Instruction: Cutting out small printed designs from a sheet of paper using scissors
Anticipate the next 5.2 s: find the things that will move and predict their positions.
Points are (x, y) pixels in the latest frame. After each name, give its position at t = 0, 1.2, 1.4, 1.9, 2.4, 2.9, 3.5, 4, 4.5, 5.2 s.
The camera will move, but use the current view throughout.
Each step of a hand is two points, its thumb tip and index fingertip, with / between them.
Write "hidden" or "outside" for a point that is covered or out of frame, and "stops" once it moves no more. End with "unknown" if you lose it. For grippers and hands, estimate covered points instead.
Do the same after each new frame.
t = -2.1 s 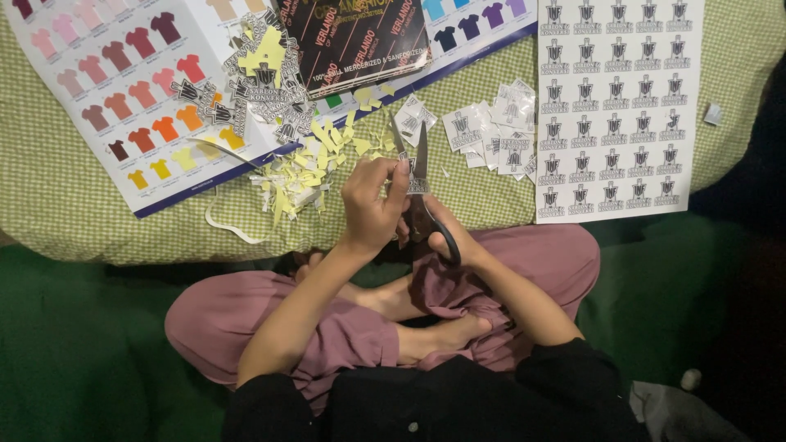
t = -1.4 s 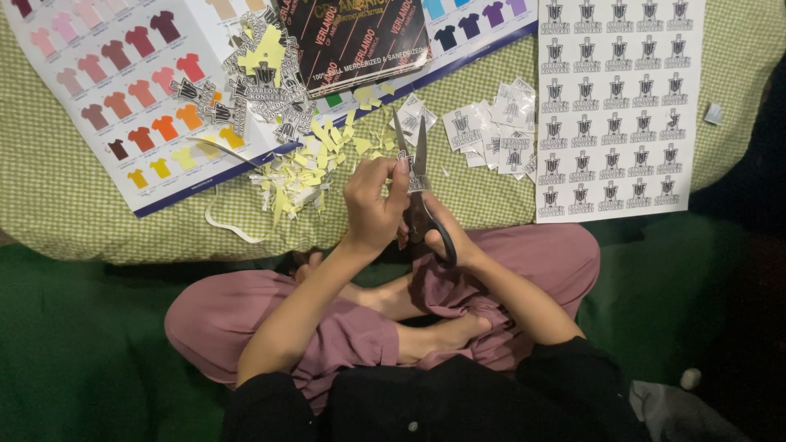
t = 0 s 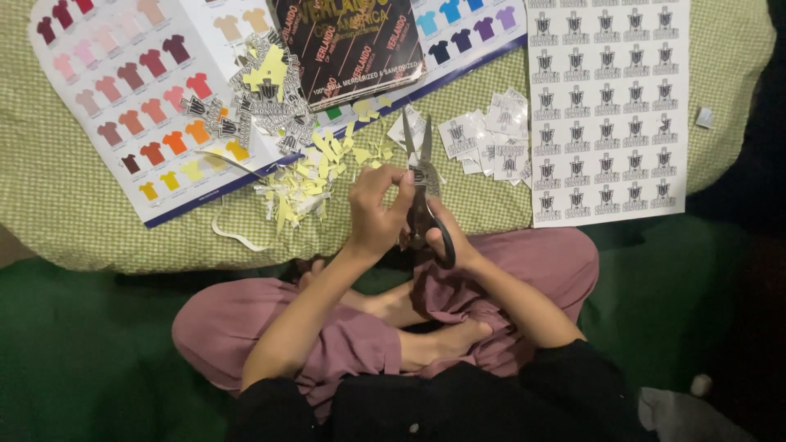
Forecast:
black-handled scissors: (420, 187) (441, 178) (422, 190) stops
left hand: (411, 170)/(411, 188) (397, 156)/(397, 175) (397, 160)/(396, 183) (410, 169)/(405, 191) (411, 169)/(406, 190) (412, 168)/(407, 193) (414, 170)/(408, 193) (415, 172)/(409, 189) (418, 173)/(411, 193) (410, 172)/(403, 192)
right hand: (433, 240)/(400, 203) (437, 213)/(423, 176) (417, 241)/(405, 205) (421, 233)/(416, 178) (424, 233)/(416, 180) (429, 232)/(421, 187) (429, 227)/(412, 192) (425, 227)/(403, 191) (437, 230)/(416, 190) (429, 236)/(399, 205)

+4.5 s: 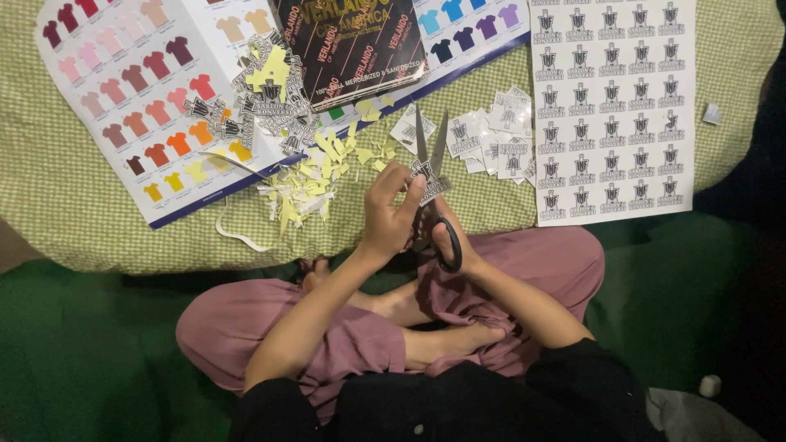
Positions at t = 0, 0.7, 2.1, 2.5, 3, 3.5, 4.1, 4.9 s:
black-handled scissors: (429, 193) (424, 193) (471, 150) (460, 141) (459, 134) (453, 141) (417, 182) (421, 176)
small printed logo sticker: (427, 182) (421, 183) (427, 180) (426, 172) (409, 151) (422, 170) (402, 159) (407, 165)
left hand: (422, 174)/(415, 194) (413, 173)/(407, 194) (420, 176)/(418, 178) (424, 179)/(422, 176) (413, 149)/(415, 154) (421, 165)/(414, 176) (394, 149)/(397, 169) (403, 155)/(405, 171)
right hand: (442, 231)/(421, 191) (433, 237)/(403, 207) (438, 179)/(452, 155) (432, 172)/(443, 147) (428, 167)/(441, 137) (427, 171)/(438, 143) (410, 221)/(399, 188) (418, 215)/(404, 165)

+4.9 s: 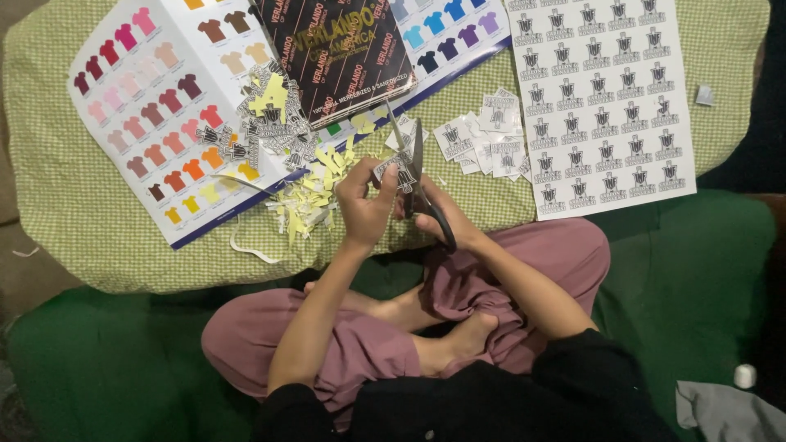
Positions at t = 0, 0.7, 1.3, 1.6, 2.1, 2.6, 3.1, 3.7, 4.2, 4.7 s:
small printed logo sticker: (395, 172) (404, 171) (412, 172) (401, 172) (393, 173) (399, 173) (399, 176) (384, 172) (378, 168) (393, 172)
left hand: (391, 163)/(395, 179) (398, 166)/(403, 178) (404, 170)/(404, 183) (393, 169)/(401, 180) (386, 165)/(390, 176) (389, 165)/(396, 177) (392, 170)/(400, 178) (380, 162)/(379, 185) (376, 158)/(376, 177) (392, 165)/(386, 184)
right hand: (414, 220)/(399, 173) (417, 210)/(408, 162) (429, 213)/(411, 173) (422, 219)/(401, 170) (425, 224)/(395, 202) (438, 221)/(392, 190) (435, 223)/(392, 194) (429, 225)/(396, 204) (417, 229)/(389, 210) (441, 225)/(390, 204)

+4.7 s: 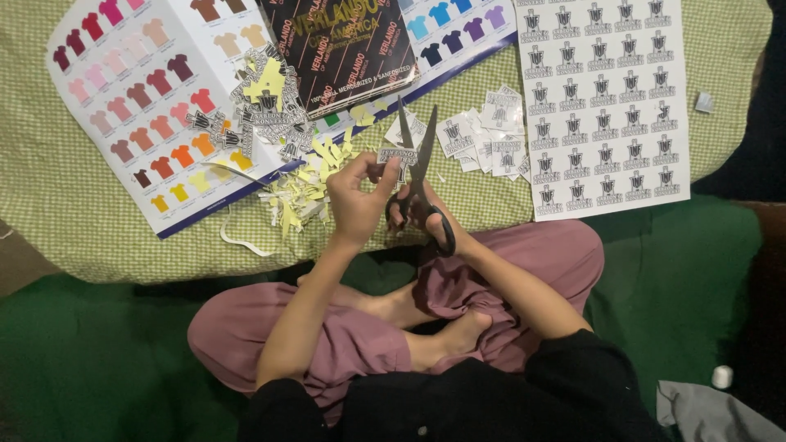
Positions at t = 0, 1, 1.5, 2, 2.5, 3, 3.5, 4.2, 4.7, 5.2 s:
small printed logo sticker: (397, 165) (406, 170) (396, 169) (407, 169) (412, 167) (401, 163) (385, 152) (379, 155) stops
left hand: (396, 157)/(388, 176) (404, 167)/(401, 176) (394, 164)/(388, 176) (403, 166)/(392, 185) (410, 168)/(402, 180) (401, 158)/(396, 166) (375, 182)/(383, 148) (380, 150)/(391, 167) (376, 156)/(382, 163) (382, 158)/(389, 164)
right hand: (445, 222)/(392, 197) (445, 214)/(405, 162) (439, 222)/(398, 200) (436, 217)/(390, 185) (433, 214)/(413, 169) (434, 218)/(401, 193) (422, 218)/(397, 200) (423, 227)/(387, 200) (421, 226)/(388, 193) (423, 227)/(389, 205)

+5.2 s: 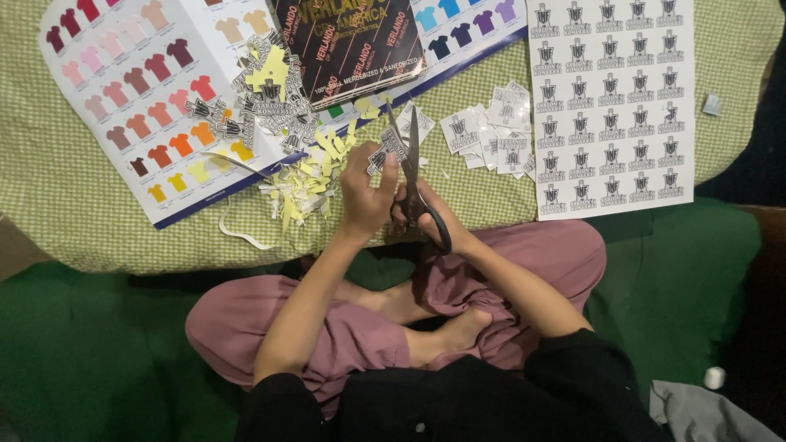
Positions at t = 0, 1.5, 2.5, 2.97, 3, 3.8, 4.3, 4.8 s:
left hand: (386, 150)/(392, 157) (396, 154)/(393, 164) (401, 154)/(394, 170) (395, 156)/(392, 169) (395, 156)/(392, 169) (393, 156)/(391, 173) (391, 158)/(384, 174) (403, 154)/(399, 177)
right hand: (424, 222)/(390, 198) (435, 219)/(395, 197) (446, 218)/(395, 191) (434, 226)/(394, 187) stops

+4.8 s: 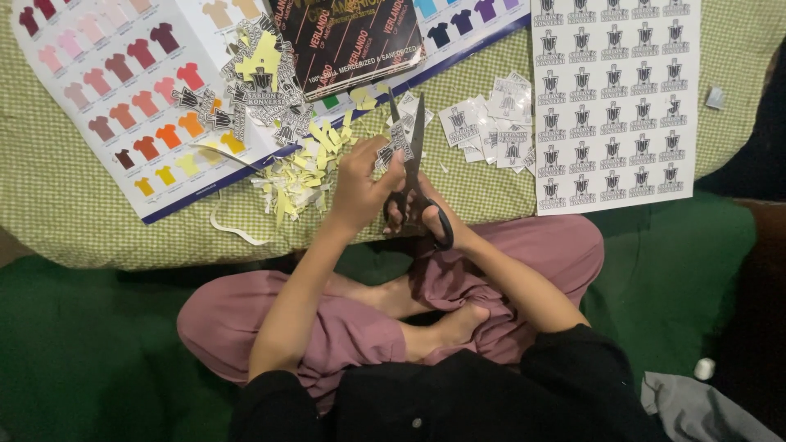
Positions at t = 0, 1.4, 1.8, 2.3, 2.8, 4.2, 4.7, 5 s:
small printed logo sticker: (394, 146) (385, 159) (390, 154) stops
left hand: (402, 149)/(398, 172) (389, 162)/(374, 180) (394, 161)/(382, 180) (398, 157)/(382, 175) (387, 154)/(383, 167) (393, 156)/(382, 168) stops
right hand: (434, 223)/(384, 181) (432, 233)/(393, 210) (440, 233)/(383, 199) (431, 222)/(391, 185) (432, 224)/(390, 200) stops

